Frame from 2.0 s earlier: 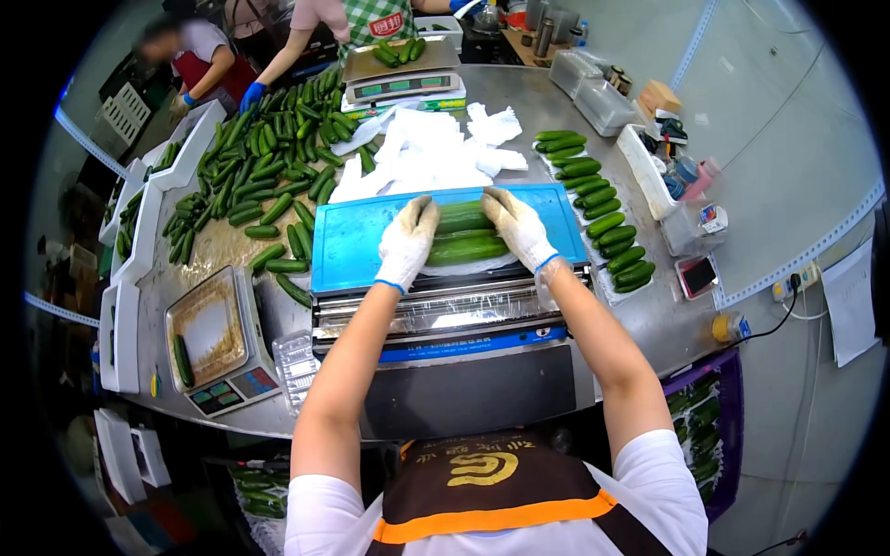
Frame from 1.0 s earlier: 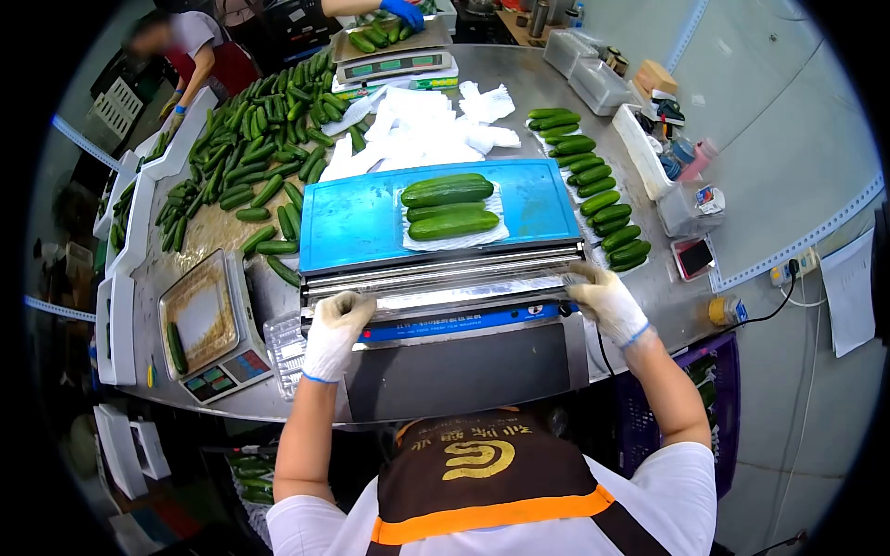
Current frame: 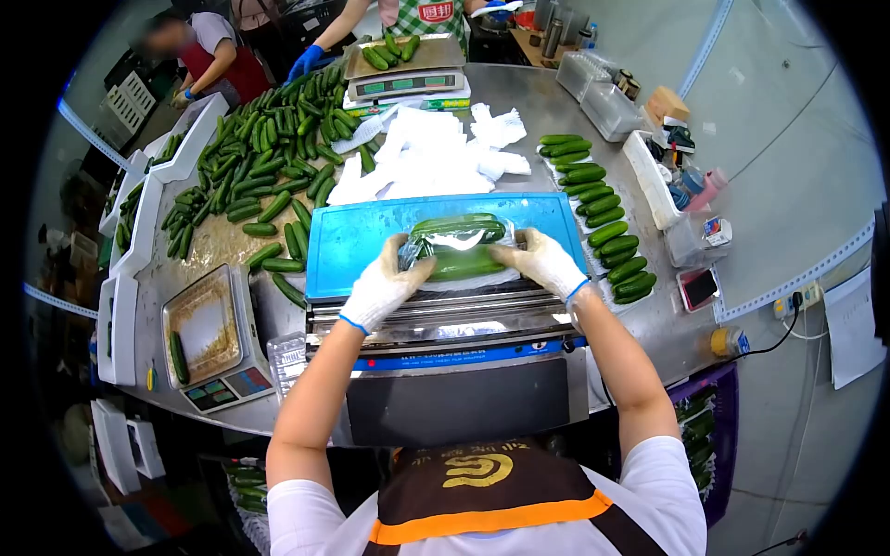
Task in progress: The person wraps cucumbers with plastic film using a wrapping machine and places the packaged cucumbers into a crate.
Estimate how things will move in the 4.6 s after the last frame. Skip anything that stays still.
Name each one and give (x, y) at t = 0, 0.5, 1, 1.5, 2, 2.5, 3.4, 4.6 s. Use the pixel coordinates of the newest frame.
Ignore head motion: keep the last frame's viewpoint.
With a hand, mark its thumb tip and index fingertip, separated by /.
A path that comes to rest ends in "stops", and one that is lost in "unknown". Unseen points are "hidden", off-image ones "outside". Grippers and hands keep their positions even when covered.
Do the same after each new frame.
tray of three cucumbers: (458, 247) (466, 329) (472, 438) (502, 441) (468, 429) (301, 518) (263, 529) hidden
clear plastic wrapping film: (459, 278) (469, 326) (470, 374) (456, 320) stops
left hand: (429, 255)/(394, 236) (418, 339)/(404, 319) (414, 409)/(445, 406) (438, 424)/(466, 415) (396, 432)/(422, 405) (306, 530)/(310, 494) (264, 523)/(268, 541) (483, 374)/(475, 348)
right hand: (494, 243)/(515, 247) (517, 314)/(524, 309) (523, 389)/(506, 398) (532, 392)/(509, 404) (520, 371)/(494, 373) (356, 509)/(334, 483) (333, 515)/(325, 506) (641, 314)/(640, 274)

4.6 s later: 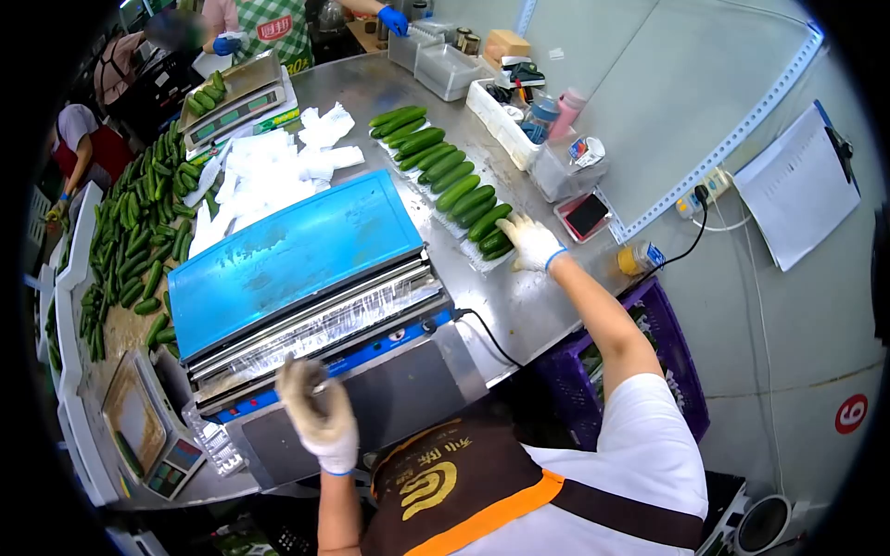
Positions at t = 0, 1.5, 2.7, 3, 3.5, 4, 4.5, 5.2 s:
tray of dark cucumbers: (469, 203) (522, 234) (262, 281) (268, 279) (261, 268) stops
large green cucumber: hidden (509, 215) (271, 190) (292, 215) (252, 243) (250, 249) stops
left hand: (328, 385)/(299, 363) (500, 233)/(470, 228) (225, 261)/(222, 251) (250, 262)/(249, 253) (242, 235)/(248, 235) (221, 262)/(225, 249) (231, 266)/(224, 253) (244, 364)/(238, 378)
right hand: (516, 263)/(500, 222) (528, 207)/(536, 195) (271, 196)/(282, 198) (300, 184)/(302, 217) (265, 243)/(262, 225) (274, 226)/(282, 211) (274, 234)/(288, 211) (390, 295)/(407, 252)

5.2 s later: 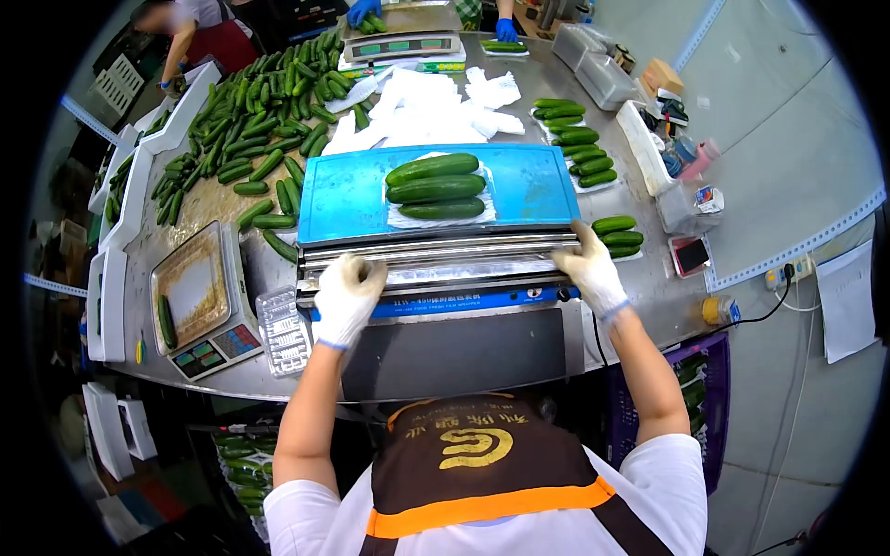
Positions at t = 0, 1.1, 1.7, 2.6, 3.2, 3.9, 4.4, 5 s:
tray of dark cucumbers: (438, 189) (437, 192) (458, 301) (464, 390) (505, 394) (393, 413) (281, 488) (296, 527)
large green cucumber: (432, 168) (435, 169) (452, 276) (456, 373) (501, 378) (380, 398) (275, 489) hidden
clear plastic wrapping film: (459, 271) (443, 228) (457, 281) (453, 270) (453, 270) hidden hidden hidden
left hand: (383, 268)/(366, 281) (415, 208)/(378, 179) (415, 319)/(386, 284) (410, 357)/(442, 352) (463, 371)/(484, 364) (319, 430)/(352, 394) (295, 494)/(288, 473) (321, 536)/(272, 507)
right hand: (553, 256)/(572, 225) (480, 190)/(502, 194) (506, 314)/(519, 284) (487, 354)/(468, 359) (532, 379)/(518, 351) (437, 398)/(409, 372) (313, 495)/(286, 462) (295, 520)/(282, 504)

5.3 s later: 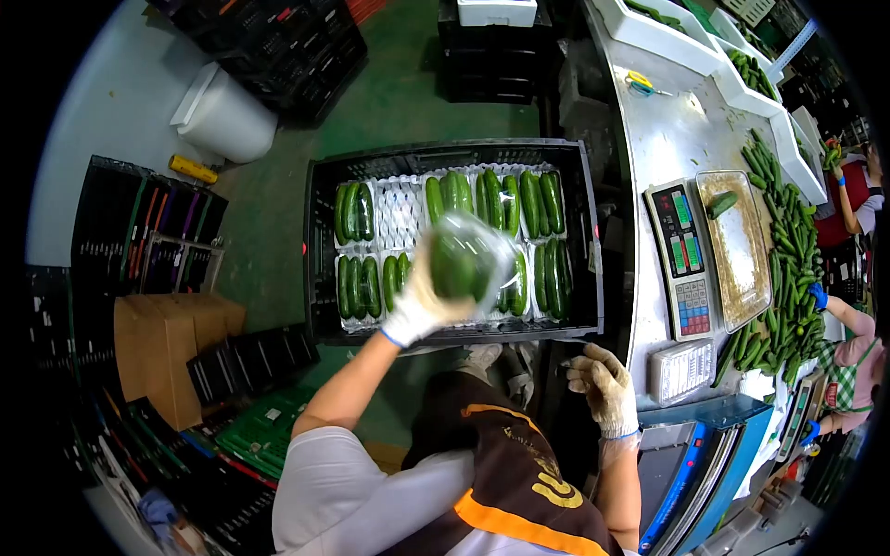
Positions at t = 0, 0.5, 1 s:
tray of dark cucumbers: (466, 261) (391, 201) (396, 208)
left hand: (472, 305)/(433, 229) (412, 212)/(361, 191) (413, 209)/(367, 191)
right hand: (594, 366)/(586, 349) (580, 381)/(577, 372) (564, 379)/(561, 371)

